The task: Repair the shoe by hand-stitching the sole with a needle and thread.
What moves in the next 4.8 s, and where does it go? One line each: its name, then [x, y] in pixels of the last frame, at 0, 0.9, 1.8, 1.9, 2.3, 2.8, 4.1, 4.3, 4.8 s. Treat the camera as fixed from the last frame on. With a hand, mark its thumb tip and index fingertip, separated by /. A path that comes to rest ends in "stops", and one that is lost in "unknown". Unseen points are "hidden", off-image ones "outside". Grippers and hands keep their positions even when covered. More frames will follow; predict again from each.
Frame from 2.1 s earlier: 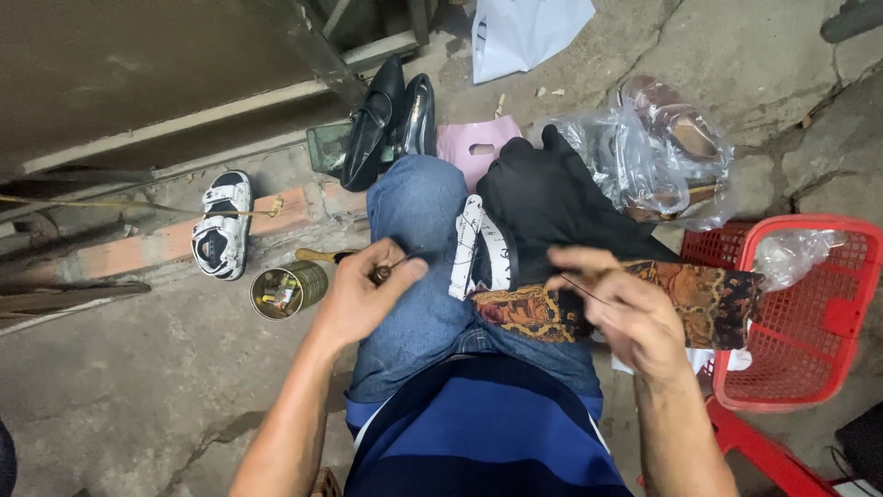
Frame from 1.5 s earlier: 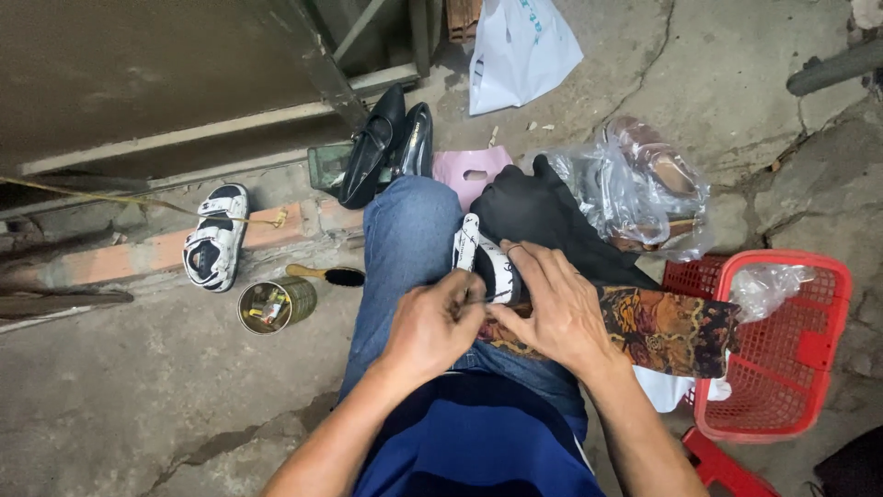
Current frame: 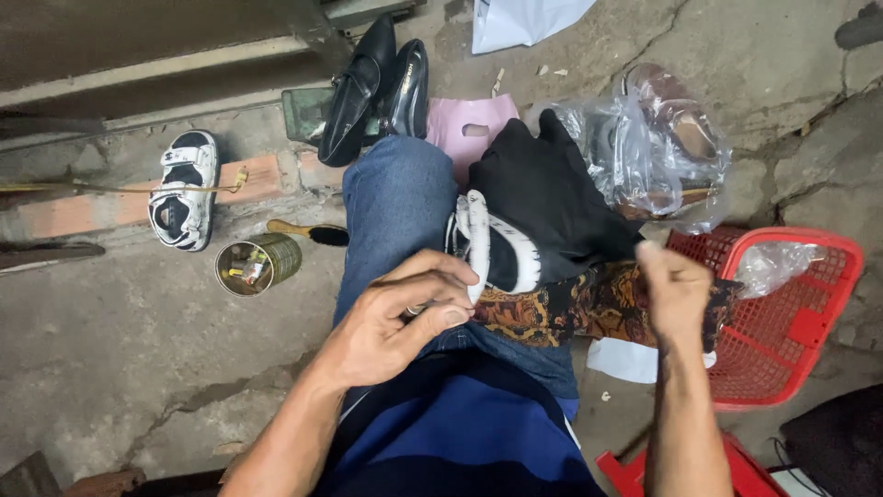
white and black patterned sandal: [498, 253] [498, 253] [547, 252] [551, 248] [565, 239] [568, 235] [558, 221] [555, 220] [533, 278]
left hand: [461, 312]/[471, 315] [446, 298]/[455, 303] [537, 301]/[561, 254] [568, 293]/[603, 256] [566, 289]/[589, 243] [575, 278]/[591, 233] [476, 274]/[526, 225] [469, 270]/[518, 225] [490, 260]/[517, 258]
right hand: [642, 253]/[637, 276] [479, 318]/[532, 241] [619, 251]/[611, 221] [612, 254]/[596, 247] [602, 241]/[606, 261] [601, 238]/[590, 241] [522, 263]/[559, 270] [522, 261]/[556, 270] [509, 297]/[542, 291]

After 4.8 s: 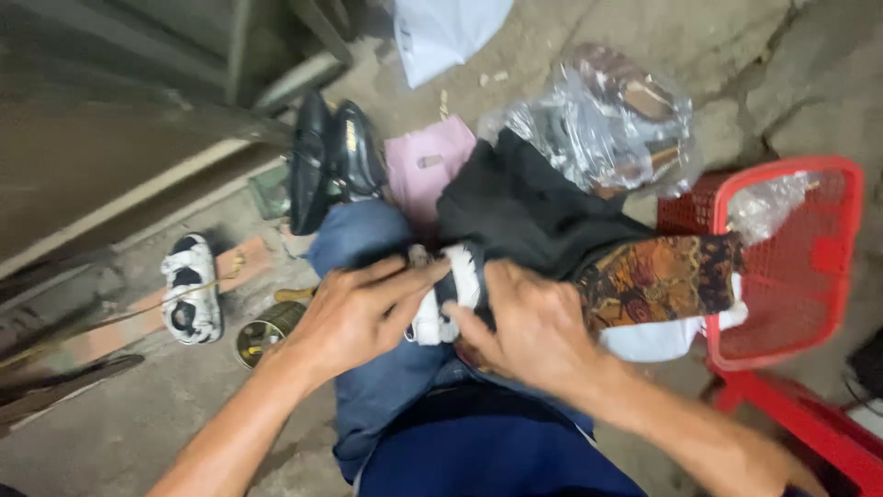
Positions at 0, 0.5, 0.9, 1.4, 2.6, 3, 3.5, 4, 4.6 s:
white and black patterned sandal: [446, 293] [429, 310] [439, 300] [451, 286] [458, 285] [434, 285] [433, 296] [444, 305] [452, 293]
wooden-handled stitching awl: hidden [349, 314] [386, 300] [404, 295] hidden hidden [385, 292] [390, 295] [377, 297]
left hand: [418, 280]/[447, 270] [377, 312]/[379, 301] [409, 314]/[381, 306] [418, 309]/[403, 304] [399, 285]/[415, 274] [364, 273]/[385, 262] [383, 287]/[392, 290] [415, 304]/[410, 290] [418, 299]/[378, 293]
right hand: [452, 309]/[491, 292] [400, 337]/[437, 332] [418, 319]/[461, 333] [453, 296]/[480, 300] [453, 331]/[462, 296] [583, 244]/[589, 232] [515, 309]/[495, 308] [473, 282]/[452, 267] [474, 279]/[448, 238]

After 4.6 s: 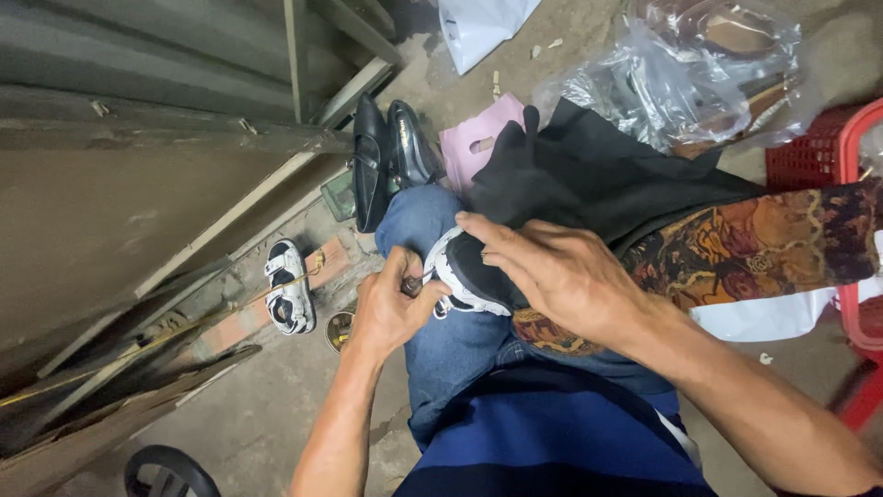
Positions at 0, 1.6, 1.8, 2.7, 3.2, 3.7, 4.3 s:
white and black patterned sandal: [470, 273] [433, 274] [433, 274] [449, 263] [461, 261] stops
wooden-handled stitching awl: [414, 286] [415, 279] [413, 295] [392, 272] [420, 252] [481, 253] [468, 280]
left hand: [453, 286]/[416, 282] [434, 268]/[437, 256] [430, 286]/[438, 284] [420, 255]/[422, 259] [436, 245]/[444, 240] [478, 259]/[477, 233] [501, 292]/[502, 298]
right hand: [489, 257]/[456, 217] [869, 273]/outside [635, 250]/[643, 203] [478, 275]/[525, 238] [564, 225]/[612, 254] [561, 218]/[614, 247] [592, 211]/[627, 246]

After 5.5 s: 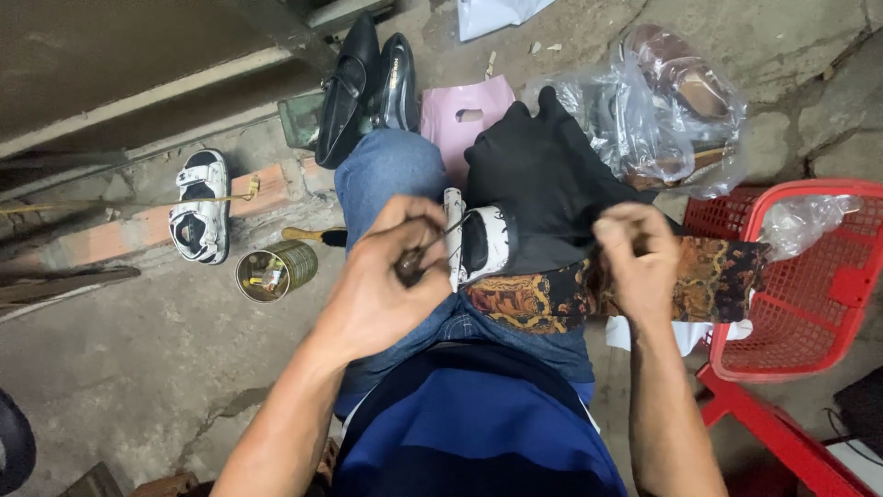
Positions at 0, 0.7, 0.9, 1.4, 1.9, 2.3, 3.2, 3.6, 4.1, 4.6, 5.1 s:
white and black patterned sandal: [481, 242] [473, 236] [473, 235] [472, 239] [481, 241] [475, 242] [530, 279] [539, 274] [543, 275] [541, 280] [543, 268]
wooden-handled stitching awl: [419, 257] [430, 267] [427, 274] [429, 279] [434, 283] [442, 270] [461, 238] [469, 247] [464, 247] [450, 251] [553, 245]
left hand: [441, 274]/[440, 273] [437, 247]/[448, 250] [445, 244]/[455, 245] [455, 245]/[463, 246] [460, 249]/[471, 253] [441, 253]/[451, 254] [487, 228]/[480, 214] [508, 244]/[498, 228] [486, 250]/[482, 256] [485, 246]/[485, 248] [525, 289]/[550, 243]
right hand: [600, 216]/[612, 216] [547, 215]/[568, 264] [578, 210]/[588, 254] [649, 241]/[645, 279] [488, 277]/[537, 272] [481, 264]/[515, 279] [590, 233]/[582, 246] [604, 232]/[584, 256] [615, 226]/[596, 210] [528, 275]/[555, 235] [544, 252]/[561, 231]

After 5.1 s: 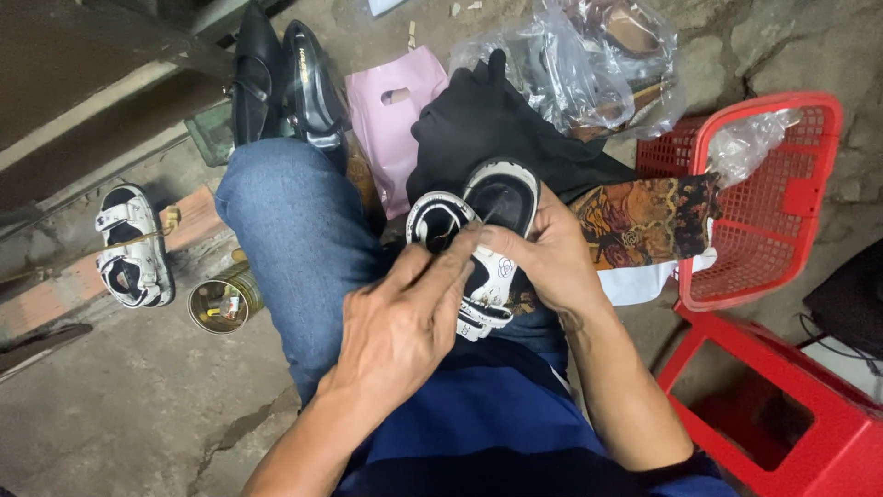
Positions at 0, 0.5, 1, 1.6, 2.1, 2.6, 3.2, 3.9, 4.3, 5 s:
white and black patterned sandal: [477, 248] [477, 242] [438, 259] [400, 263] [396, 248] [380, 264] [390, 298] [398, 278] [396, 242] [405, 230]
wooden-handled stitching awl: [477, 225] [483, 211] [418, 206] [305, 254] [317, 239] hidden hidden [328, 255] [322, 239] [321, 246]
left hand: [460, 276]/[473, 224] [462, 259]/[475, 212] [386, 258]/[405, 219] [341, 235]/[377, 211] [365, 224]/[372, 205] [327, 270]/[332, 255] [310, 271]/[311, 266] [356, 261]/[352, 239] [357, 238]/[331, 228] [364, 225]/[375, 191]
right hand: [478, 231]/[493, 204] [477, 227]/[488, 202] [435, 232]/[469, 209] [386, 245]/[420, 225] [385, 242]/[420, 222] [385, 311]/[390, 243] [542, 227]/[547, 233] [367, 276]/[364, 202] [366, 238]/[377, 169] [377, 233]/[428, 191]

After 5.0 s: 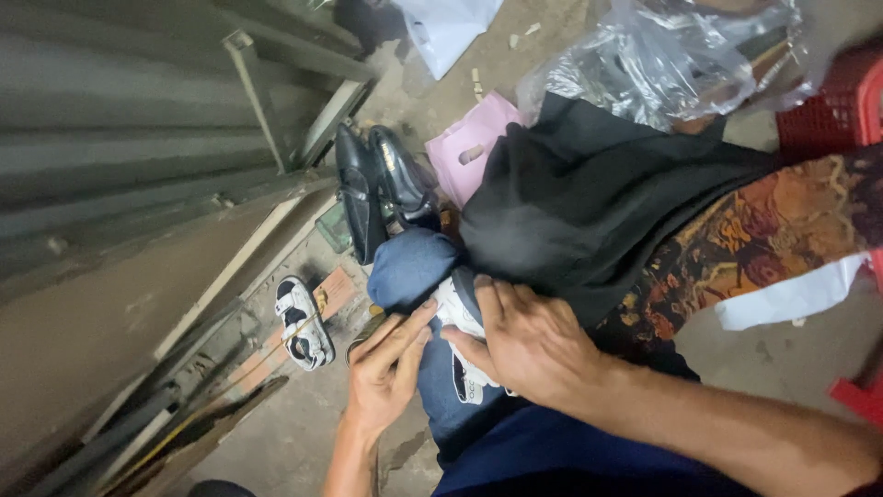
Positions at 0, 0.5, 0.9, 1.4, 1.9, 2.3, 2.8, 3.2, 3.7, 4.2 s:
white and black patterned sandal: [464, 331] [476, 337] [479, 358] [467, 397] [464, 390] [467, 387] [475, 367] [464, 364] [464, 364] [476, 346]
wooden-handled stitching awl: [392, 364] [403, 340] [398, 354] [391, 372] [408, 348] [421, 327] [419, 325] [373, 365] [372, 350] [438, 313]
left hand: [427, 333]/[429, 304] [438, 312]/[442, 292] [412, 346]/[416, 341] [419, 358]/[417, 356] [426, 325]/[428, 326] [441, 329]/[437, 319] [449, 323]/[415, 316] [393, 357]/[371, 355] [402, 332]/[395, 347] [452, 300]/[451, 289]
right hand: [441, 334]/[481, 284] [446, 325]/[490, 285] [501, 333]/[491, 309] [575, 368]/[548, 354] [518, 360]/[499, 365] [490, 304]/[469, 282] [491, 315]/[451, 272] [501, 291]/[479, 281] [548, 285]/[539, 248] [465, 322]/[454, 263]

